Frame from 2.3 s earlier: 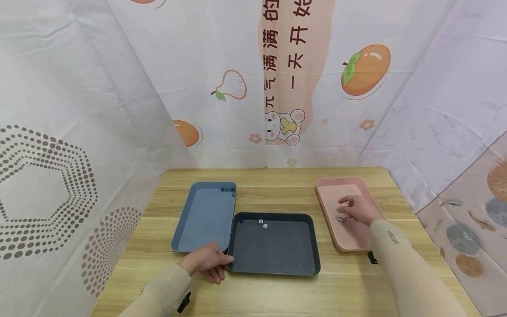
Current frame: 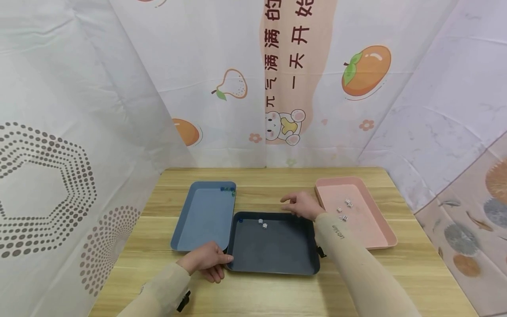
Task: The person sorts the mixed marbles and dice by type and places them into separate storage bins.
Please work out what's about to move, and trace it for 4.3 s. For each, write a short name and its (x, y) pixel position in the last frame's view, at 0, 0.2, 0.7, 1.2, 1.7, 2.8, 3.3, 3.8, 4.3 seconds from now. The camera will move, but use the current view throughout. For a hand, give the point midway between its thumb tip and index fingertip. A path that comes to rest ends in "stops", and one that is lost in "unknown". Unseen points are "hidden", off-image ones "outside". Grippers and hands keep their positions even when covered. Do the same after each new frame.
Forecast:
right hand: (280, 207) (277, 209) (272, 212) (270, 214) (268, 217) (263, 227) stops

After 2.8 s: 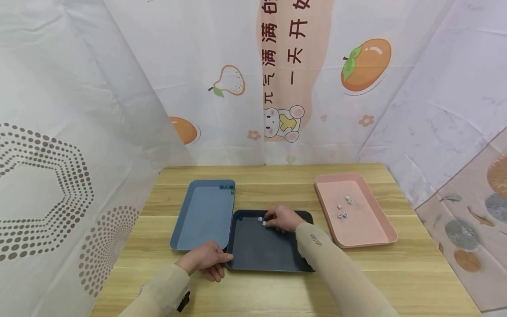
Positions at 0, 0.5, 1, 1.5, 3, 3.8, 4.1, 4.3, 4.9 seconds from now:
white die: (265, 223) (264, 223) (264, 223) (265, 223) (279, 205) (307, 195) (314, 194) (319, 194) (331, 201)
right hand: (263, 225) (264, 226) (264, 227) (263, 228) (278, 208) (306, 198) (314, 197) (320, 197) (331, 204)

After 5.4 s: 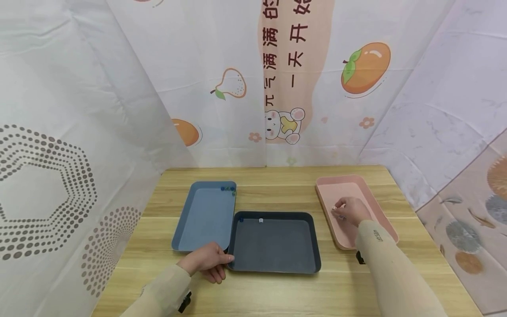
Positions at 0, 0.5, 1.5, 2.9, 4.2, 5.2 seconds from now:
right hand: (335, 214) (334, 216) (332, 210) (281, 207) (269, 215) (264, 223)

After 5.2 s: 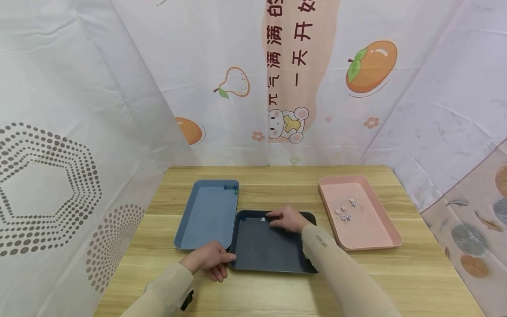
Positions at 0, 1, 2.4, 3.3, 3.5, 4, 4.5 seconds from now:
white die: (263, 219) (263, 221) (275, 220) (313, 202) (321, 201) (335, 203) (344, 202)
right hand: (266, 222) (259, 225) (272, 223) (311, 204) (320, 203) (334, 204) (343, 205)

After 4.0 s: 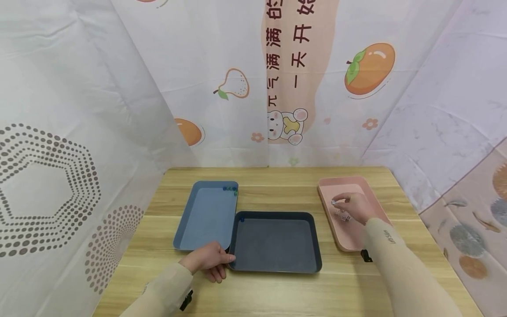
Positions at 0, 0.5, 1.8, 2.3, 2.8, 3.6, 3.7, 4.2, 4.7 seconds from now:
white die: (334, 203) (343, 203) (351, 210) (352, 214) (354, 218) stops
left hand: (229, 269) (229, 269) (229, 269) (229, 269) (229, 269) (225, 249) (227, 241) (237, 223) (241, 222)
right hand: (333, 205) (342, 206) (352, 214) (353, 219) (354, 222) (321, 221) (316, 223) (310, 238) (311, 240)

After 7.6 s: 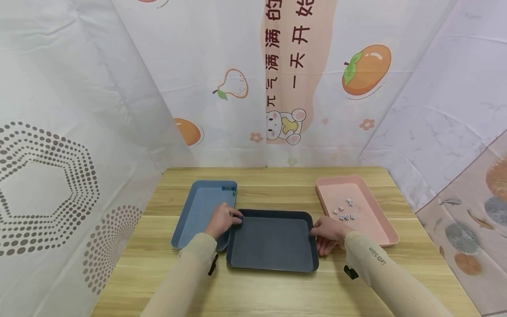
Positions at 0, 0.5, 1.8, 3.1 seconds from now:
blue marble: (239, 217) (229, 206) (217, 199) hidden
left hand: (240, 221) (228, 209) (214, 201) unknown

